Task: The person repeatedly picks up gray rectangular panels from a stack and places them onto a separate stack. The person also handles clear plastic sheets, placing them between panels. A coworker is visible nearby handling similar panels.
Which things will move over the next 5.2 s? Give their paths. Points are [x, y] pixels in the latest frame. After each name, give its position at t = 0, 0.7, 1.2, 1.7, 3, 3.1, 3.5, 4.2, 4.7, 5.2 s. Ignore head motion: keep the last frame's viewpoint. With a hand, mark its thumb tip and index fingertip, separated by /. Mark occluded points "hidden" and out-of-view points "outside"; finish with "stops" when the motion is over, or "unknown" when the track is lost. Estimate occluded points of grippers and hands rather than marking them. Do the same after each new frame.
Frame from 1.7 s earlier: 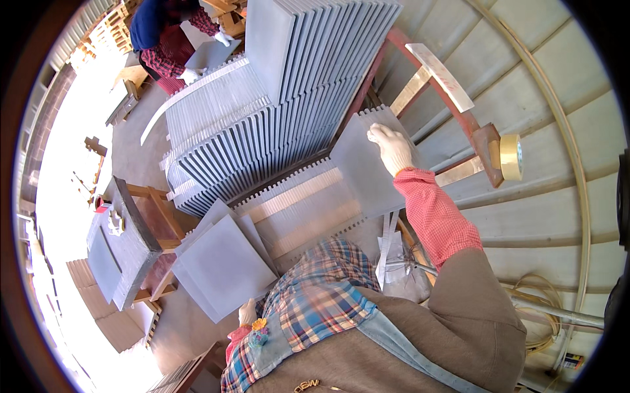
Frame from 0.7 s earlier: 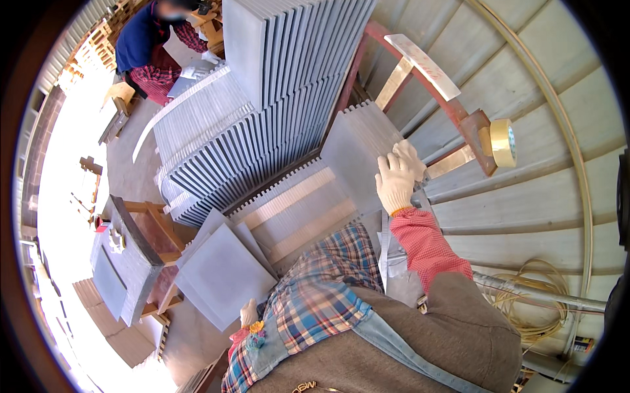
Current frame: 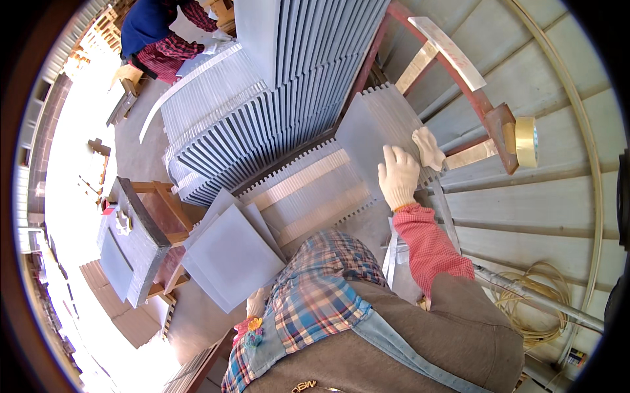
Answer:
white wiping cloth: [428, 147] [428, 147] [428, 147] [428, 147] [428, 147] [428, 147] [436, 152] [365, 93] [399, 188] hidden
gray square panel: [366, 147] [359, 151] [346, 163] [257, 234] [230, 258] [228, 257] [221, 260] stops
left hand: [261, 286]/[265, 293] [265, 273]/[267, 277] [267, 279]/[270, 281] [245, 255]/[256, 255] [210, 283]/[213, 289] [210, 283]/[209, 289] [240, 281]/[231, 283] [265, 292]/[261, 295] [270, 295]/[271, 299] [267, 293]/[269, 297]
right hand: [381, 167]/[385, 152] [374, 164]/[376, 148] [358, 166]/[370, 163] [273, 223]/[275, 221] [305, 213]/[315, 212] [330, 196]/[339, 195] [405, 144]/[408, 130] [360, 104]/[357, 100] [403, 194]/[402, 192] [406, 199]/[405, 196]

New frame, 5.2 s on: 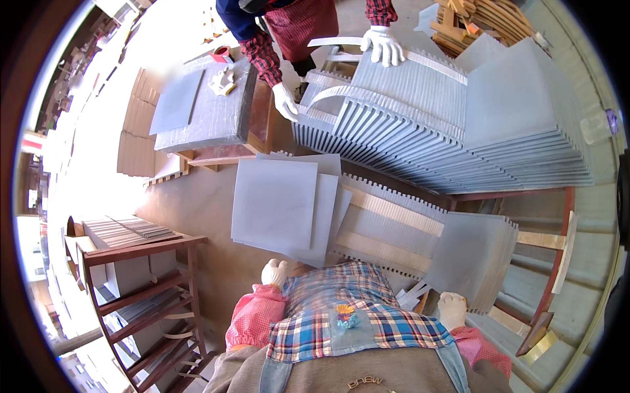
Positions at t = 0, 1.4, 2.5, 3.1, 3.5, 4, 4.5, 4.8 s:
white wiping cloth: hidden [435, 279] [430, 261] [420, 257] [413, 255] [403, 252] [376, 257] [365, 267]
left hand: [284, 261]/[279, 263] [283, 142]/[270, 133] [230, 248]/[223, 246] [293, 290]/[285, 286] [300, 287]/[292, 282] [310, 283]/[305, 283] [306, 284]/[303, 285] [299, 288]/[298, 289]
right hand: [444, 301]/[445, 298] [433, 284]/[433, 281] [428, 271]/[429, 262] [428, 270]/[428, 268] [427, 268]/[427, 265] [408, 255]/[406, 248] [369, 246]/[373, 239] [359, 264]/[364, 249]

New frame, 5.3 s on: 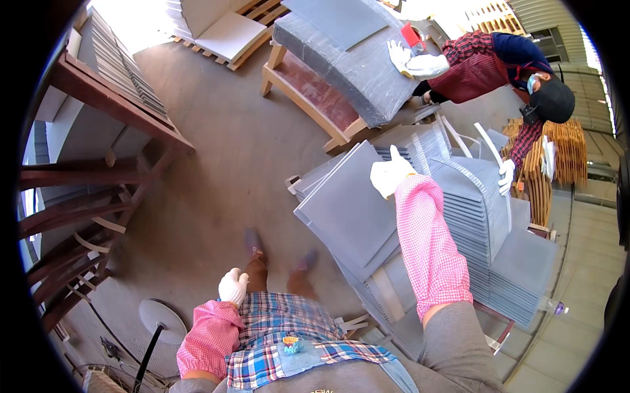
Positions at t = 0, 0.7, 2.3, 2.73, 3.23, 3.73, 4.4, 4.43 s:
white wiping cloth: [379, 177] [398, 315] [404, 313] [397, 316] [402, 316] [392, 325] [400, 313] [401, 310]
left hand: [245, 274]/[240, 273] [280, 255]/[276, 253] [348, 259]/[339, 252] [340, 267]/[329, 267] [346, 258]/[338, 256] [410, 178]/[402, 157] [360, 219]/[353, 216] [356, 223]/[350, 221]
right hand: [385, 180]/[383, 177] [398, 313]/[399, 313] [403, 316]/[401, 313] [398, 314]/[396, 315] [403, 314]/[399, 316] [395, 321]/[391, 324] [405, 308]/[398, 313] [405, 307]/[398, 312]

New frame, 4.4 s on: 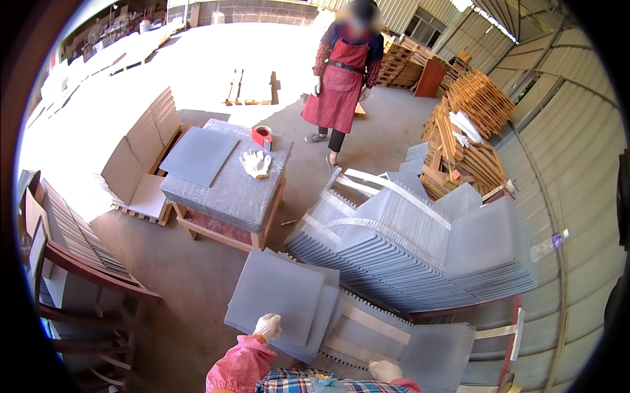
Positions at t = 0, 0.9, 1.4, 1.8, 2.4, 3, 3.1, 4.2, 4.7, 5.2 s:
white wiping cloth: [374, 366] [364, 379] [372, 377] [430, 333] [395, 375] [408, 345] [400, 360] [398, 366] [396, 385] [409, 391]
left hand: [279, 316]/[279, 315] [272, 345]/[271, 347] [264, 354]/[264, 355] [260, 362]/[260, 365] [268, 380]/[266, 382] [260, 381]/[257, 380] [269, 379]/[265, 380] [262, 377]/[260, 379] [266, 373]/[264, 375] [275, 365]/[273, 366]
right hand: [375, 363]/[375, 369] [365, 380]/[366, 383] [372, 375]/[374, 379] [429, 338]/[430, 334] [394, 378]/[395, 376] [403, 346]/[405, 342] [397, 362]/[399, 358] [393, 368]/[394, 366] [399, 386]/[398, 387] outside

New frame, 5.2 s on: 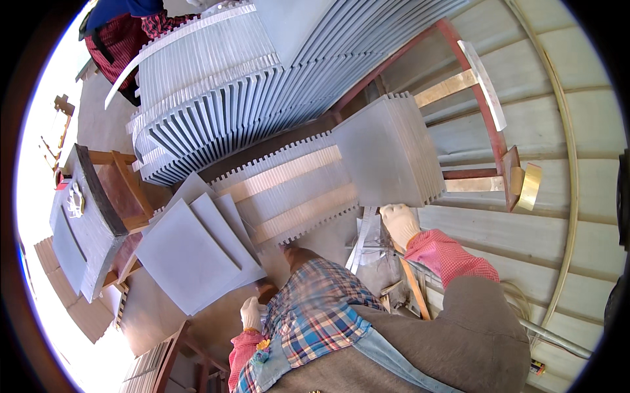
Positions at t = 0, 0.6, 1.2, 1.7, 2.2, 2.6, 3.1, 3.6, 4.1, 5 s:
white wiping cloth: [386, 211] [304, 198] stops
gray square panel: [372, 155] [372, 155] [376, 156] [375, 154] [370, 141] [376, 111] [357, 125] [346, 188] [227, 250] [189, 257]
left hand: [253, 298]/[256, 295] [253, 305]/[253, 302] [259, 274]/[258, 273] [247, 285]/[245, 282] [241, 277]/[242, 277] [245, 282]/[248, 282] [244, 289]/[246, 288] [244, 289]/[248, 284] [186, 281]/[198, 279] [161, 282]/[161, 286]
right hand: [391, 216]/[391, 212] [315, 215]/[307, 197] [402, 159]/[419, 142] [396, 161]/[411, 135] [397, 157]/[408, 132] [392, 144]/[402, 128] [380, 153]/[385, 140] [371, 196]/[370, 188] [251, 252]/[251, 242] [209, 255]/[198, 233]

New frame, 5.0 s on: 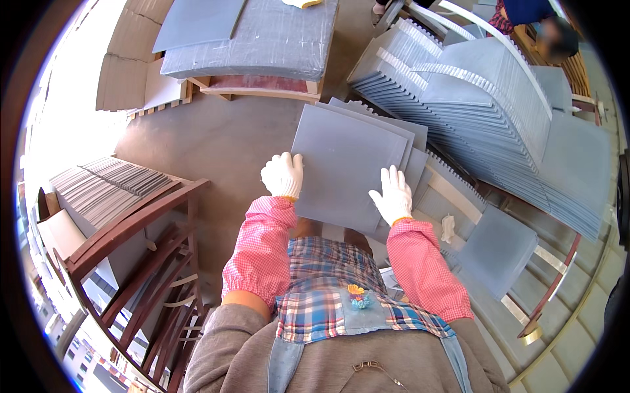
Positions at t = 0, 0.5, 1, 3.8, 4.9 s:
clear plastic sheet: hidden hidden hidden [64, 273] [57, 150]
left hand: [302, 157]/[290, 157] [340, 127]/[323, 99] [299, 214]/[275, 194] [59, 283]/[63, 285] [63, 157]/[64, 160]

